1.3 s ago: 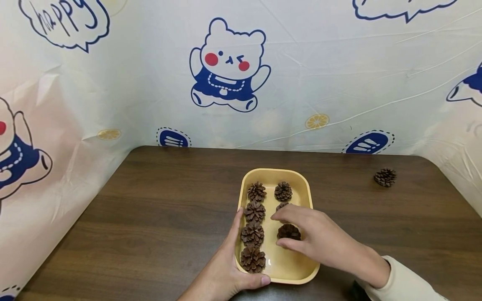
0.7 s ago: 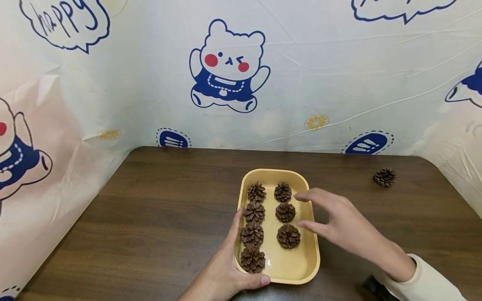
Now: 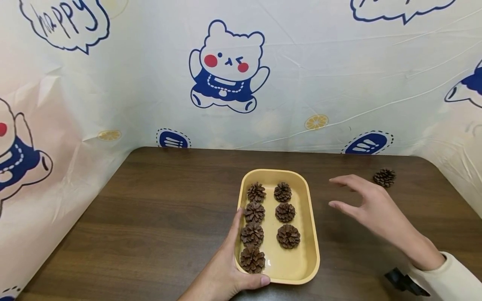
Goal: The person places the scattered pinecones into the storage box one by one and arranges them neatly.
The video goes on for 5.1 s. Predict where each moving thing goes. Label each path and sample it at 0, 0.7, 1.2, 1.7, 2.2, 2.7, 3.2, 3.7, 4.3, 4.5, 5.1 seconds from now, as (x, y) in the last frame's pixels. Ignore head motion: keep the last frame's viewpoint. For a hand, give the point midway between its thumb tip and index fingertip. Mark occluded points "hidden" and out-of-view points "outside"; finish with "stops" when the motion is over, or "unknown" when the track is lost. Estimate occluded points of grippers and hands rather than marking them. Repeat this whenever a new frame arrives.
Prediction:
brown pinecone: (384, 178) (384, 178) (384, 178) (386, 176) (385, 176) (384, 178) (384, 178) (383, 177) (374, 174) (371, 177) (358, 185)
right hand: (323, 193) (349, 179) (363, 173) (372, 170) (377, 170) (382, 170) (383, 172) (380, 171) (367, 171) (364, 174) (350, 181)

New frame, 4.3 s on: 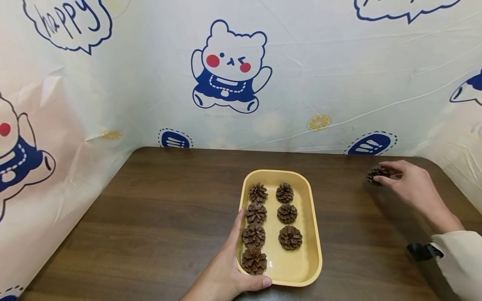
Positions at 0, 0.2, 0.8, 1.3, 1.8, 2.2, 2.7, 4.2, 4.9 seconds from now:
brown pinecone: (378, 176) (375, 178) (361, 186) (344, 199) (321, 221) (308, 239) (299, 254) (294, 266) (293, 266)
right hand: (371, 172) (367, 175) (353, 183) (334, 197) (311, 220) (296, 238) (287, 254) (283, 266) (285, 268)

